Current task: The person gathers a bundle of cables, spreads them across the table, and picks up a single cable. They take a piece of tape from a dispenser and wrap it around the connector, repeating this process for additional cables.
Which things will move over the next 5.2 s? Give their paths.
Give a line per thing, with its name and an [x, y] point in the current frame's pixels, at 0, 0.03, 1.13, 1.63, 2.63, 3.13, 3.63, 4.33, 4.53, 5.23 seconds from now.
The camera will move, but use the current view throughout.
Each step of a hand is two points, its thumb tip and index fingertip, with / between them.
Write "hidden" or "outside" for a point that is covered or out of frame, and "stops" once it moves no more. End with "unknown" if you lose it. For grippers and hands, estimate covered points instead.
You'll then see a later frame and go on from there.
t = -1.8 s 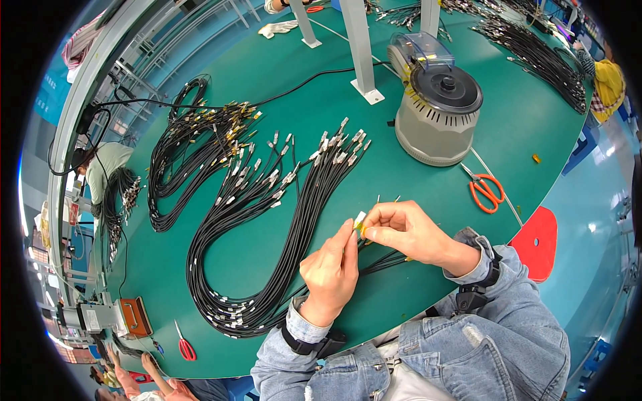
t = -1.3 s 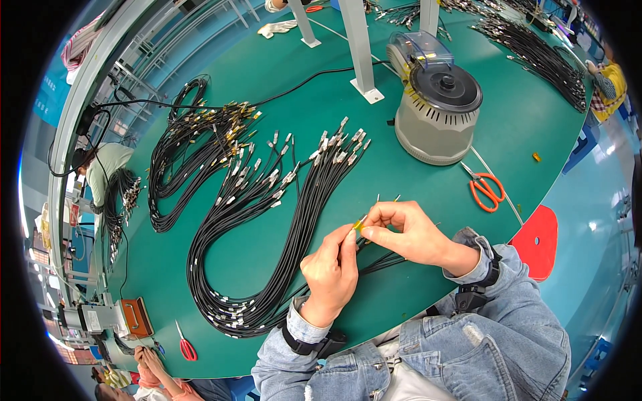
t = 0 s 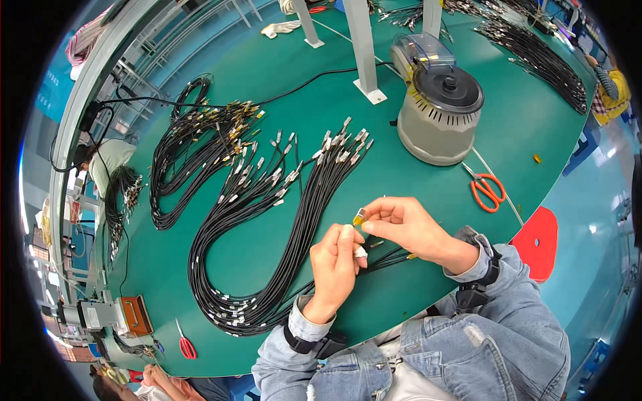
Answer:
black cable with metal connector: [355, 223] [354, 223] [360, 229] [360, 229] [379, 265] [362, 275] [371, 262] stops
black cable with metal connector: hidden hidden hidden hidden hidden hidden hidden [306, 229] [323, 215] [326, 217]
piece of yellow tape: [357, 220] [356, 219] [363, 226] [361, 227] [410, 259] stops
small bundle of taped black cables: [384, 260] [384, 260] [384, 260] [384, 260] [350, 268] [352, 278] [347, 271] stops
left hand: [349, 228]/[358, 241] [346, 227]/[357, 241] [346, 226]/[358, 254] [349, 227]/[357, 253] [345, 282]/[342, 261] [341, 285]/[341, 267] [305, 249]/[299, 240] [306, 235]/[300, 216] [316, 229]/[312, 208] [320, 232]/[318, 214]
right hand: [365, 227]/[359, 223] [365, 228]/[359, 223] [369, 229]/[368, 228] [367, 229]/[362, 224] [442, 208]/[442, 186] [391, 273]/[383, 255] [439, 151]/[432, 151] [440, 103]/[443, 83] [426, 114]/[430, 99] [430, 108]/[433, 97]

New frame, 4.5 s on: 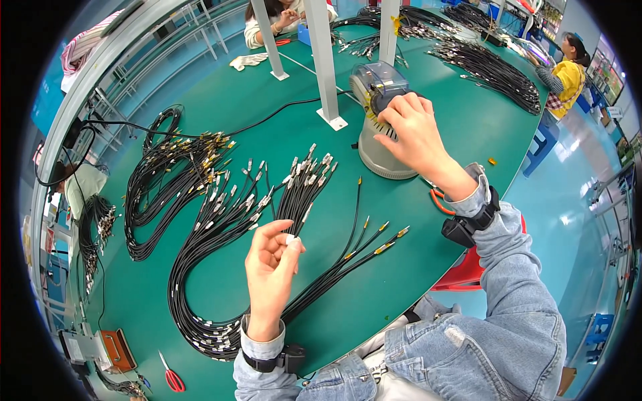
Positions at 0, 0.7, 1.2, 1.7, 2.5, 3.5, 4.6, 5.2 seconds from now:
black cable with metal connector: [299, 229] [302, 229] [303, 231] [311, 236] [310, 243] [318, 227] [327, 232] [326, 234]
piece of yellow tape: hidden hidden [385, 138] [336, 258] [333, 249] hidden hidden hidden
left hand: [294, 242]/[288, 223] [298, 244]/[294, 228] [307, 240]/[315, 241] [319, 242]/[324, 248] [324, 245]/[323, 251] [315, 236]/[318, 227] [326, 239]/[326, 232] [326, 241]/[323, 234]
right hand: [384, 133]/[386, 120] [387, 128]/[389, 118] [387, 141]/[389, 133] [338, 259]/[341, 244] [345, 251]/[342, 235] [402, 115]/[408, 79] [337, 231]/[341, 193] [338, 228]/[342, 194]

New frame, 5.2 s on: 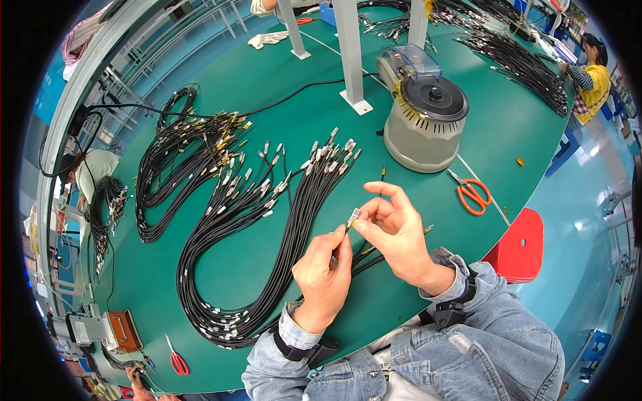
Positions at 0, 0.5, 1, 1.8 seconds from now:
left hand: [344, 237]/[342, 230] [348, 240]/[346, 224] [341, 235]/[339, 216] [342, 237]/[342, 220]
right hand: [358, 226]/[366, 188] [360, 227]/[363, 190] [363, 226]/[363, 200] [357, 232]/[356, 235]

